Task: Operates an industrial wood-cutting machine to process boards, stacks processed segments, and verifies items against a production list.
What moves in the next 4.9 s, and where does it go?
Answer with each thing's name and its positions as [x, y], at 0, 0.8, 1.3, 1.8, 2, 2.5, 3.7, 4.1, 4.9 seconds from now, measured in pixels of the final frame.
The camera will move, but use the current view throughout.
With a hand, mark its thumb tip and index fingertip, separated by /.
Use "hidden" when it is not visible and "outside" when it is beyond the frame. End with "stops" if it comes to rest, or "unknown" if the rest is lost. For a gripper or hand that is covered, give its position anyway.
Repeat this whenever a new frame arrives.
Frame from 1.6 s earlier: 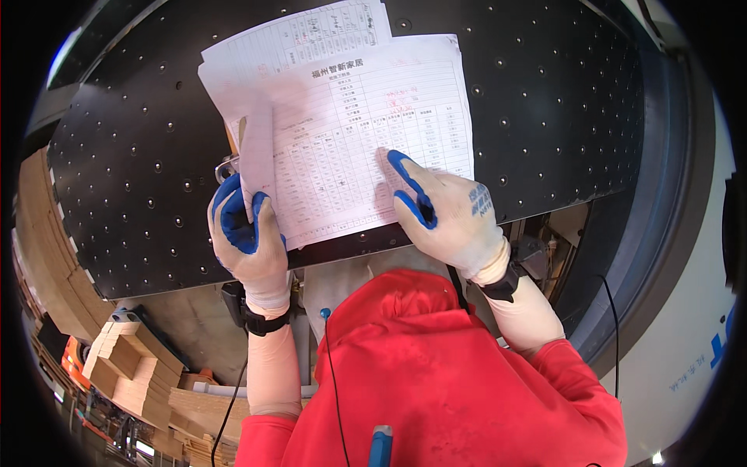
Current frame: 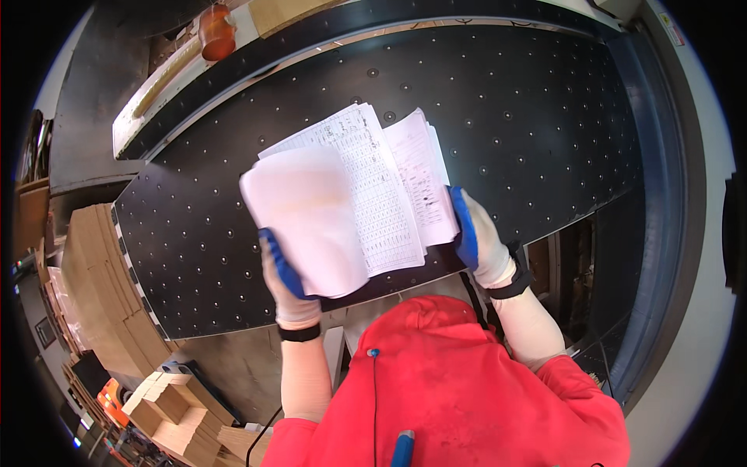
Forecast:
left hand: [261, 247]/[269, 223] [237, 259]/[256, 237] [219, 272]/[230, 253] [231, 273]/[234, 261] [228, 275]/[231, 263] [224, 274]/[231, 261] [225, 273]/[232, 262] [228, 273]/[231, 261] [232, 271]/[231, 260]
right hand: [454, 196]/[430, 192] [449, 184]/[430, 192] [453, 194]/[462, 180] [373, 237]/[374, 208] [380, 253]/[380, 221] [441, 219]/[453, 190] [439, 249]/[448, 222] [433, 247]/[437, 217] [411, 244]/[413, 217]

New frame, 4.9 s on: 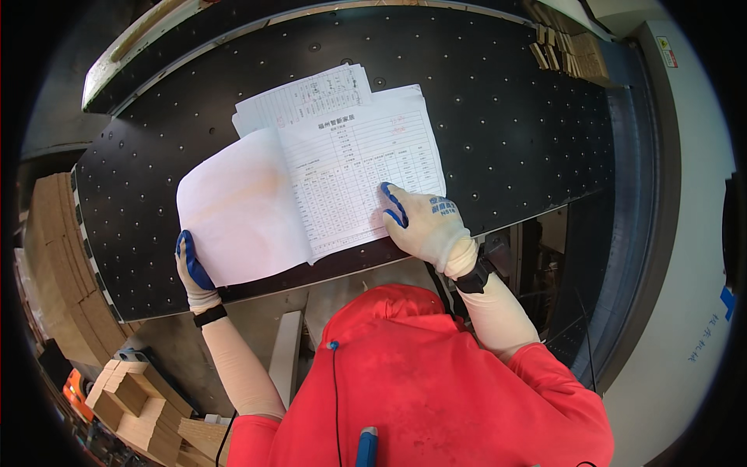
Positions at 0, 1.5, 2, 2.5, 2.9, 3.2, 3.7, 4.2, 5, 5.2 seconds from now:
clipboard with production sheets: [333, 169] [325, 168] [329, 171] [329, 171] [327, 173] [326, 177] [335, 171] [355, 188] hidden hidden
left hand: [188, 243]/[189, 230] [186, 242]/[188, 228] [193, 237]/[191, 225] [191, 243]/[184, 231] [219, 234]/[219, 218] [230, 242]/[228, 211] [233, 222]/[243, 202] [222, 224]/[234, 204] [258, 223]/[233, 206] [254, 232]/[236, 223]
right hand: [390, 214]/[392, 188] [418, 180]/[425, 153] [443, 192]/[450, 171] [436, 196]/[436, 177] [450, 183]/[446, 164] [442, 166]/[444, 148] [439, 138]/[422, 142] [425, 170]/[408, 164] unknown

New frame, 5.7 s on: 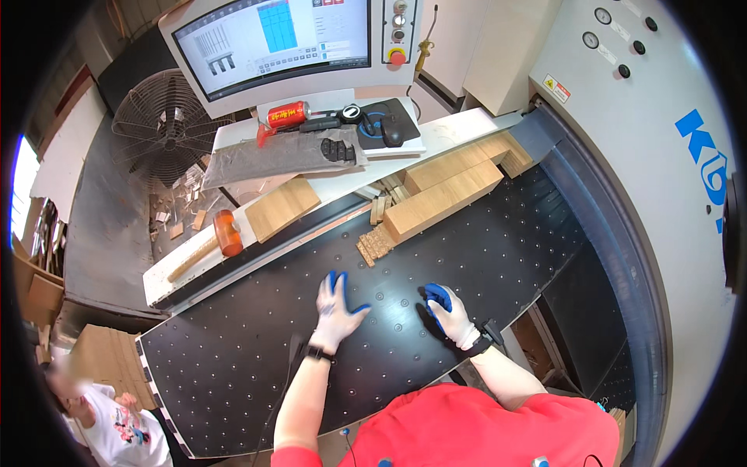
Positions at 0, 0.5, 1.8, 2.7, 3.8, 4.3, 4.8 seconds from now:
bundle of small wood offcuts: [379, 231] [380, 202] [345, 216] [332, 281] [282, 310] [294, 312] [314, 308]
left hand: [367, 309]/[341, 275] [405, 248]/[380, 224] [318, 301]/[298, 285] [311, 307]/[290, 290] [282, 330]/[271, 306] [284, 326]/[284, 303] [301, 306]/[287, 287]
right hand: [429, 303]/[429, 288] [384, 195]/[393, 182] [349, 223]/[353, 192] [338, 288]/[334, 257] [288, 314]/[276, 298] [288, 318]/[278, 303] [309, 288]/[302, 293]

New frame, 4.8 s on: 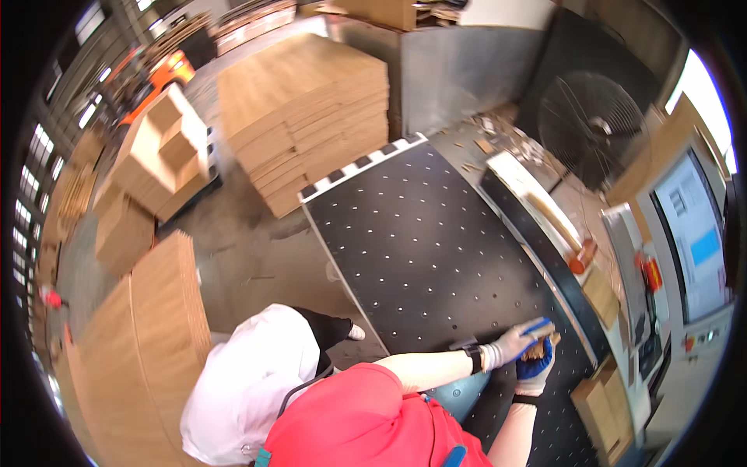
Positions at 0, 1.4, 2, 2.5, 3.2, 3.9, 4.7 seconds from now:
left hand: [535, 335]/[544, 316] [469, 293]/[467, 274] [466, 295]/[466, 278] [478, 284]/[477, 270] [488, 289]/[487, 277] [489, 290]/[487, 278] [480, 258]/[480, 255]

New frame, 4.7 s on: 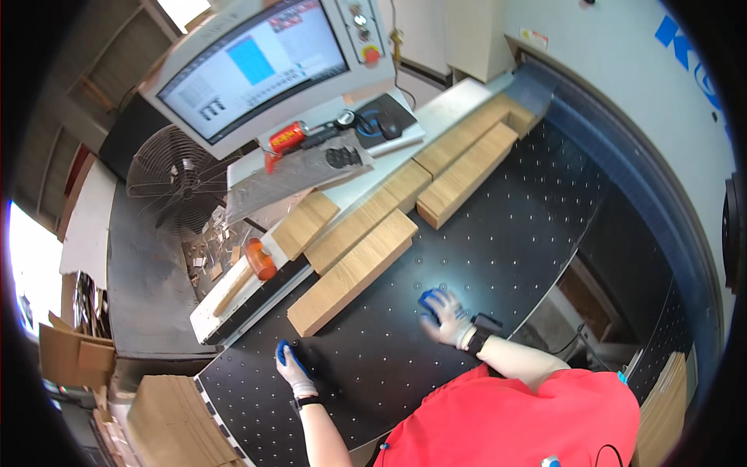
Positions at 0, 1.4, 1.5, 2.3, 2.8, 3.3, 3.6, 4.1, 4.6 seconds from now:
small wood offcut strip: hidden [335, 292] [335, 295] [343, 404] hidden hidden hidden hidden hidden
double stack of narrow boards: [360, 251] [360, 251] [360, 251] [360, 251] [360, 251] [360, 251] [405, 242] [409, 292] [347, 353]
left hand: [285, 345]/[285, 339] [318, 288]/[310, 278] [348, 305]/[326, 281] [337, 396]/[333, 388] [167, 359]/[158, 350] [315, 271]/[298, 272] [355, 260]/[361, 256] [390, 349]/[384, 337] [354, 386]/[333, 370]
right hand: [424, 319]/[426, 299] [426, 263]/[427, 250] [430, 269]/[432, 258] [420, 276]/[430, 255] [421, 281]/[428, 260] [423, 266]/[419, 259] [420, 261]/[419, 253] [439, 316]/[434, 293] [384, 335]/[370, 324]

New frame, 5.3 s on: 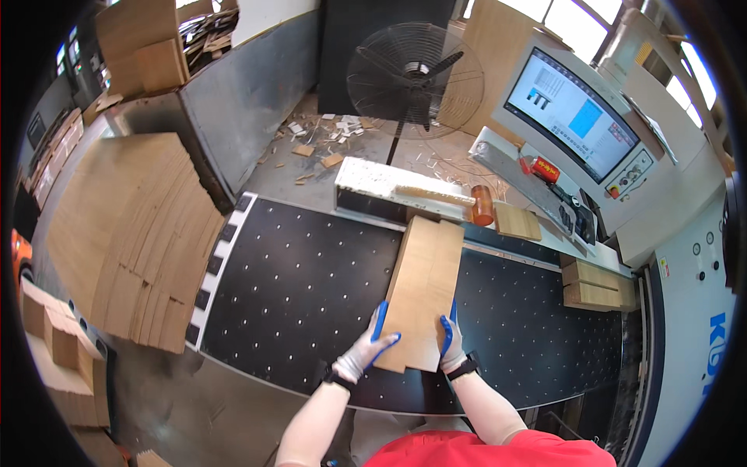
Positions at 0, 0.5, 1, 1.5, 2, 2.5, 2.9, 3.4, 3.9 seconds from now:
double stack of narrow boards: [423, 292] [419, 289] [419, 289] [419, 289] [419, 289] [419, 289] [391, 287] [377, 276] [377, 276]
double stack of narrow boards: [591, 286] [591, 286] [591, 286] [590, 302] [556, 325] [483, 307] [447, 301] [431, 292] [431, 292]
left hand: [394, 335]/[382, 305] [378, 300]/[369, 278] [541, 267]/[536, 261] [564, 285]/[557, 282] [537, 354]/[527, 338] [465, 355]/[447, 325] [356, 313]/[350, 293] [373, 276]/[360, 246] [584, 291]/[579, 283]
right hand: [436, 321]/[438, 302] [449, 319]/[457, 301] [564, 320]/[573, 315] [584, 327]/[585, 325] [560, 352]/[560, 337] [503, 342]/[502, 318] [459, 332]/[457, 312] [483, 318]/[490, 303] [586, 332]/[593, 328]

